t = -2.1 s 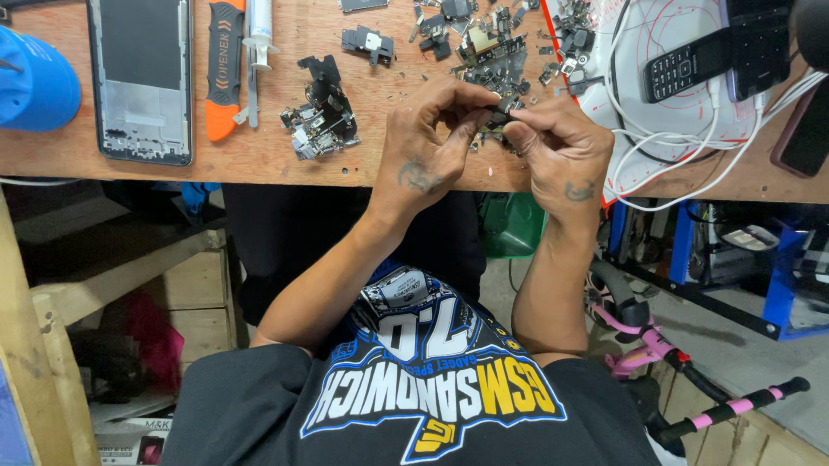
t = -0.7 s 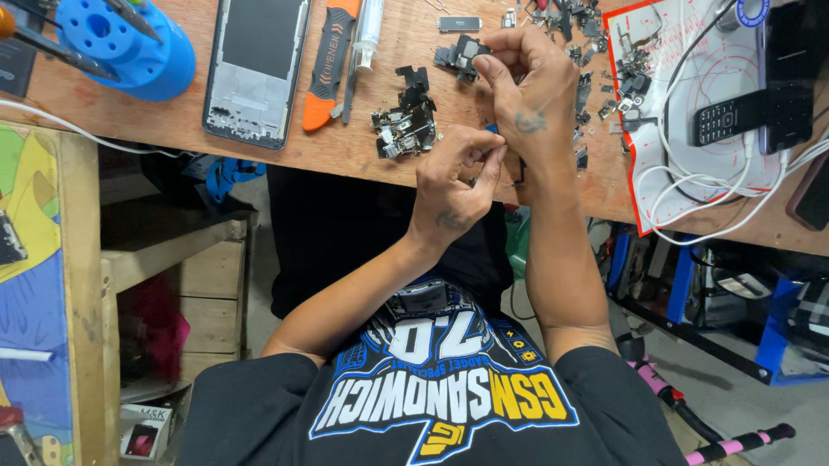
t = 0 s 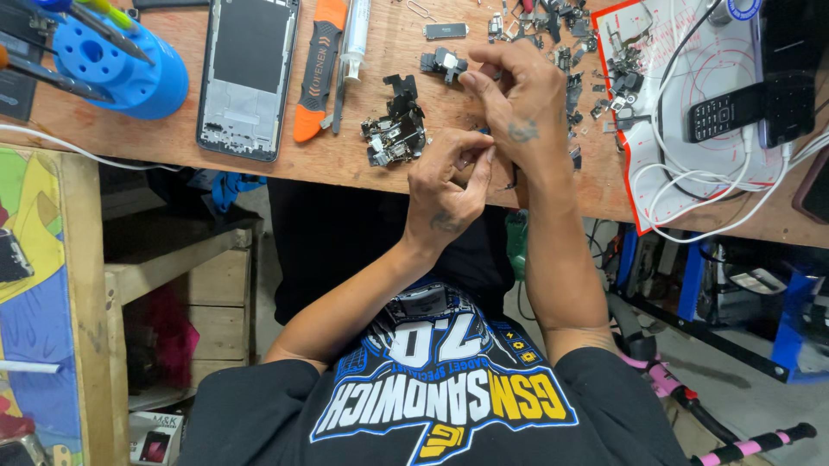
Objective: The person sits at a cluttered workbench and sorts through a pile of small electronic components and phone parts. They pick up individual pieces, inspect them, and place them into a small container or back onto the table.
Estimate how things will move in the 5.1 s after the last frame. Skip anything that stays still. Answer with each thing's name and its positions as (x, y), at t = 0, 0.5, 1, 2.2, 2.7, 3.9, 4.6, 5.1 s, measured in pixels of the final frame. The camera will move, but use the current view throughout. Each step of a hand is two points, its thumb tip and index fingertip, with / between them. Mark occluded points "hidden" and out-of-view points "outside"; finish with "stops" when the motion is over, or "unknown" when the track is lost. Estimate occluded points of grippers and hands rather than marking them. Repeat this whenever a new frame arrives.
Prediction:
black speaker module with silver face: (628, 82) (629, 102) (630, 118) (628, 111) (599, 126) stops
left hand: (489, 152)/(486, 141) (492, 151)/(490, 141) (495, 152)/(493, 143) (562, 145)/(566, 126) (579, 120)/(573, 117) (591, 127)/(575, 125) (587, 129)/(578, 130) (591, 140)/(584, 128)
right hand: (467, 74)/(475, 54) (601, 89)/(617, 65) (637, 116)/(651, 84) (614, 125)/(635, 106) (602, 127)/(596, 122) (594, 129)/(604, 134) (612, 142)/(608, 133) (597, 151)/(625, 130)

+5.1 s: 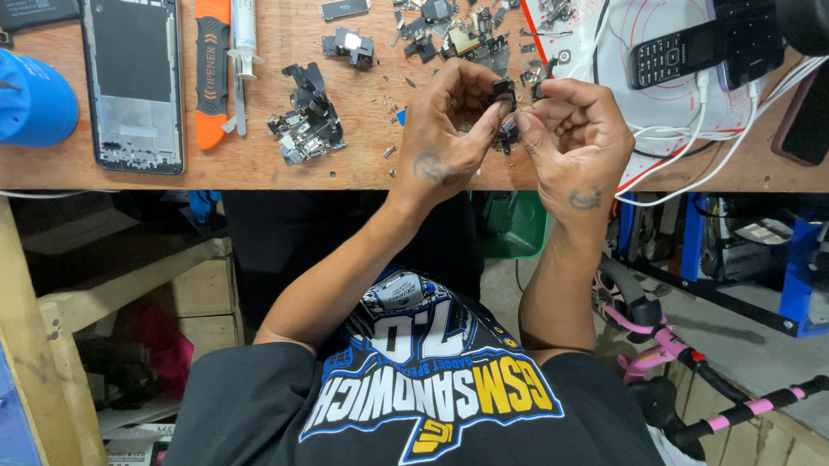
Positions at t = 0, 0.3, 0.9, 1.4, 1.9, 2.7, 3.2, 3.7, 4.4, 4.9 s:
black speaker module with silver face: (504, 93) (502, 95) (490, 80) (515, 93) (515, 101) (496, 114) (490, 72) (361, 33) (347, 40) (347, 40)
left hand: (509, 105)/(499, 91) (505, 105)/(496, 92) (490, 89)/(484, 69) (497, 103)/(495, 94) (514, 123)/(512, 85) (497, 107)/(488, 112) (457, 108)/(463, 91) (422, 116)/(412, 111) (415, 113)/(409, 107) (418, 109)/(412, 108)
right hand: (520, 116)/(548, 88) (518, 118)/(547, 92) (539, 97)/(554, 83) (519, 107)/(528, 84) (523, 104)/(534, 99) (502, 120)/(511, 118) (497, 87)/(517, 73) (385, 34)/(385, 24) (402, 37)/(403, 18) (548, 108)/(574, 80)

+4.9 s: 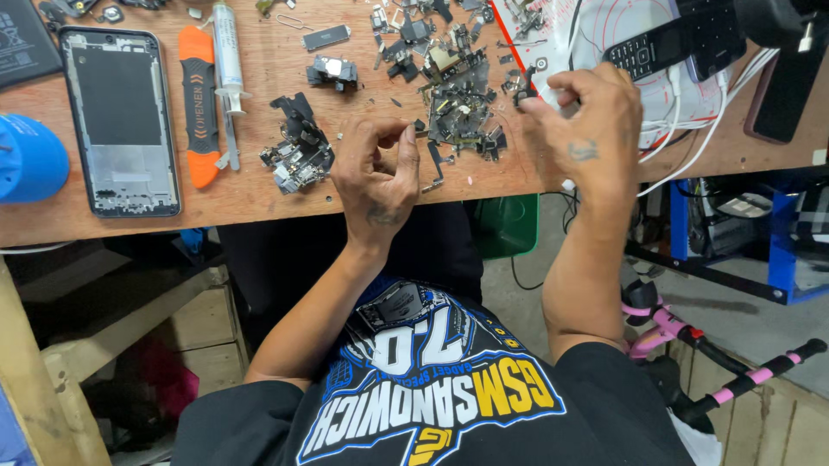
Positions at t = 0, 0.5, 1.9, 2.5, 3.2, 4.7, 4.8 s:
black speaker module with thin tab: (521, 91) (527, 98) (503, 138) (500, 120) (350, 52) (329, 63) (329, 63)
left hand: (408, 126)/(403, 127) (411, 129)/(404, 128) (471, 112)/(471, 102) (482, 130)/(481, 124) (400, 124)/(396, 118) (403, 128)/(401, 129) (405, 128)/(401, 129)
right hand: (532, 108)/(554, 78) (517, 111)/(541, 99) (509, 136)/(519, 141) (504, 132)/(520, 111) (360, 61)/(363, 46) (488, 76)/(494, 59) (494, 79)/(502, 64)

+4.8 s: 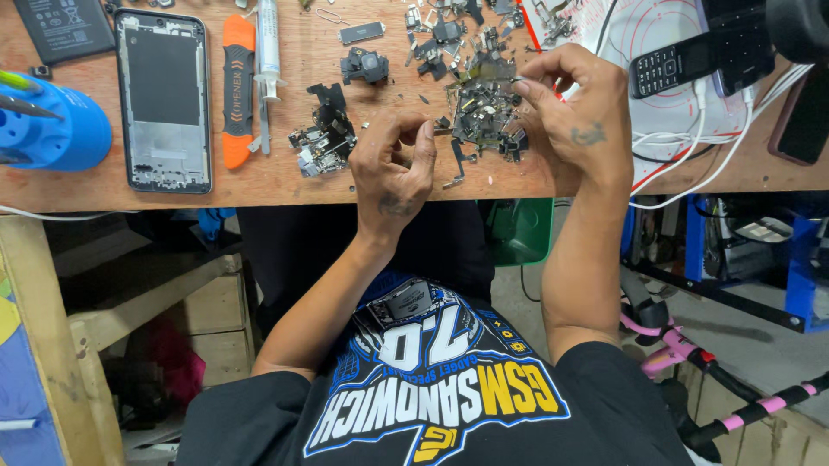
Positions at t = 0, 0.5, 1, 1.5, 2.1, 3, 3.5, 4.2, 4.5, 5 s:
black charging port flex cable: (495, 95) (484, 132) (474, 141) (456, 144) (452, 189) (316, 148) (299, 146) (321, 146) stops
left hand: (430, 122)/(426, 123) (467, 146)/(466, 114) (452, 148)/(461, 115) (434, 125)/(441, 113) (449, 157)/(447, 124) (301, 181)/(279, 158) (283, 175)/(266, 159) (304, 179)/(281, 150) (337, 164)/(324, 155) (446, 189)/(435, 173)
right hand: (519, 84)/(528, 70) (506, 135)/(519, 130) (491, 153)/(508, 132) (468, 172)/(490, 163) (472, 178)/(484, 157) (326, 139)/(329, 118) (304, 137)/(298, 106) (553, 95)/(562, 87) (526, 142)/(536, 119) (514, 141)/(523, 128)

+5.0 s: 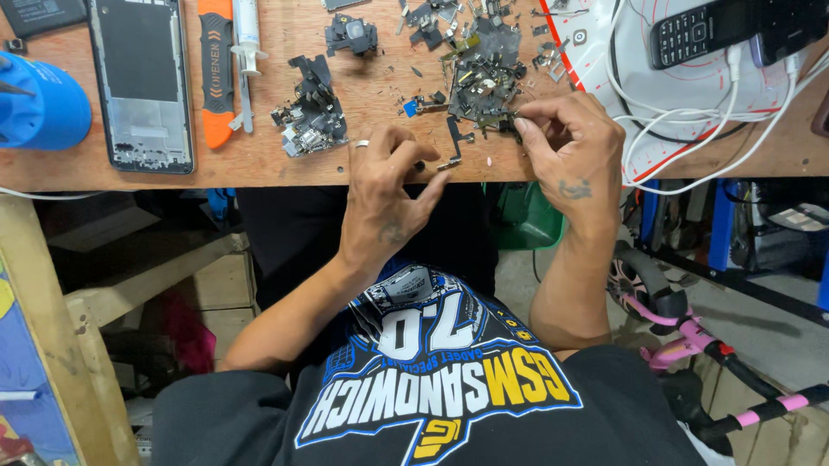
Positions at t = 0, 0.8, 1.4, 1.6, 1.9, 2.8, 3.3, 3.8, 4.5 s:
thin grey metal shield plate: (487, 71) (487, 71) (487, 71) (487, 71) (487, 71) (484, 71) (489, 66) (521, 22) (554, 26)
left hand: (443, 174)/(431, 157) (445, 153)/(441, 146) (445, 159)/(439, 150) (444, 155)/(437, 148) (443, 153)/(434, 147) (443, 149)/(437, 136) (452, 150)/(455, 130) (452, 150)/(453, 131) (449, 140)/(447, 127)
right hand: (517, 123)/(527, 109) (494, 132)/(499, 118) (499, 62)/(518, 29) (507, 44)/(517, 24) (516, 41)/(526, 24) (517, 52)/(526, 25) (507, 51)/(532, 29) (533, 25)/outside (566, 21)/outside

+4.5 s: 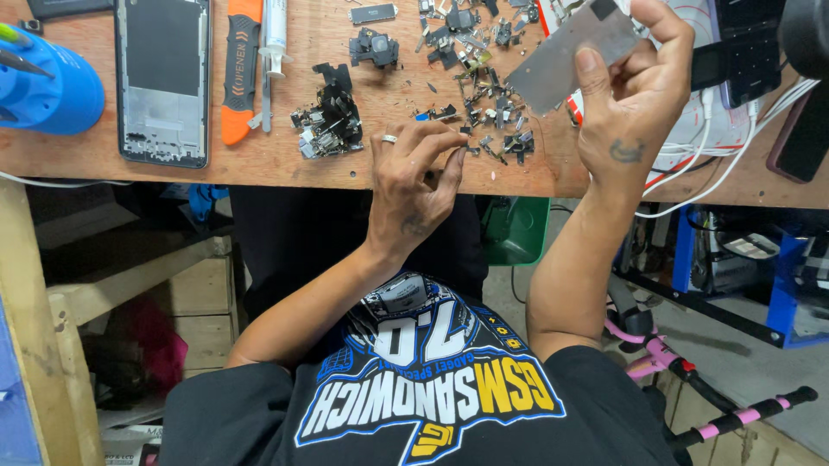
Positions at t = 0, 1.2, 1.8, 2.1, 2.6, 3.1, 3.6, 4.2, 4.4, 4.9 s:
thin grey metal shield plate: (570, 56) (542, 177) (572, 238) (551, 253) hidden hidden hidden hidden hidden hidden
left hand: (463, 153)/(463, 140) (497, 145)/(509, 132) (442, 131)/(453, 117) (483, 178)/(497, 162) (507, 200)/(513, 190) (431, 183)/(426, 170) (420, 152)/(418, 147) (412, 149)/(408, 144) stops
right hand: (579, 52)/(619, 27) (561, 194)/(582, 190) (572, 240)/(575, 238) (567, 247)/(569, 244) (559, 261)/(560, 245) (527, 108)/(533, 87) outside outside unknown

